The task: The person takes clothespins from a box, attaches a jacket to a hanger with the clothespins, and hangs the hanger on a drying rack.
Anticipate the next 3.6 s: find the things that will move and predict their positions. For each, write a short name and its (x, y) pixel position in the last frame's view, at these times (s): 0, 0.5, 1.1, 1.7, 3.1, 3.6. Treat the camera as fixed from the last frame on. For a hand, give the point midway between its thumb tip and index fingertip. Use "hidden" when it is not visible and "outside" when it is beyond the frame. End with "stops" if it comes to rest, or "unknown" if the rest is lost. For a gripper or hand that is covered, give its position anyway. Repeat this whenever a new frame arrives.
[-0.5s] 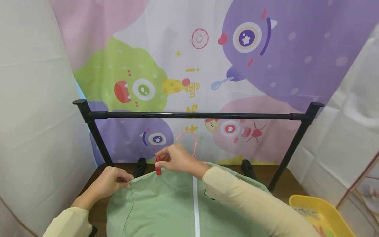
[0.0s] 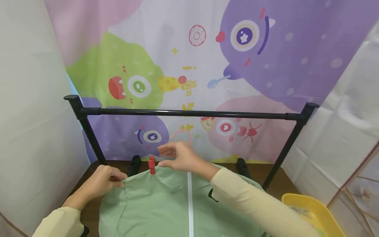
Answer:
right hand: (158, 156) (181, 159) (216, 161) (247, 170) unknown

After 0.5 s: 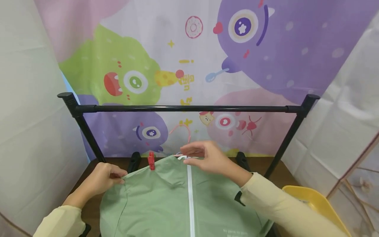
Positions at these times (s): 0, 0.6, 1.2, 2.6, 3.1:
right hand: (181, 155) (216, 156) (247, 164) unknown

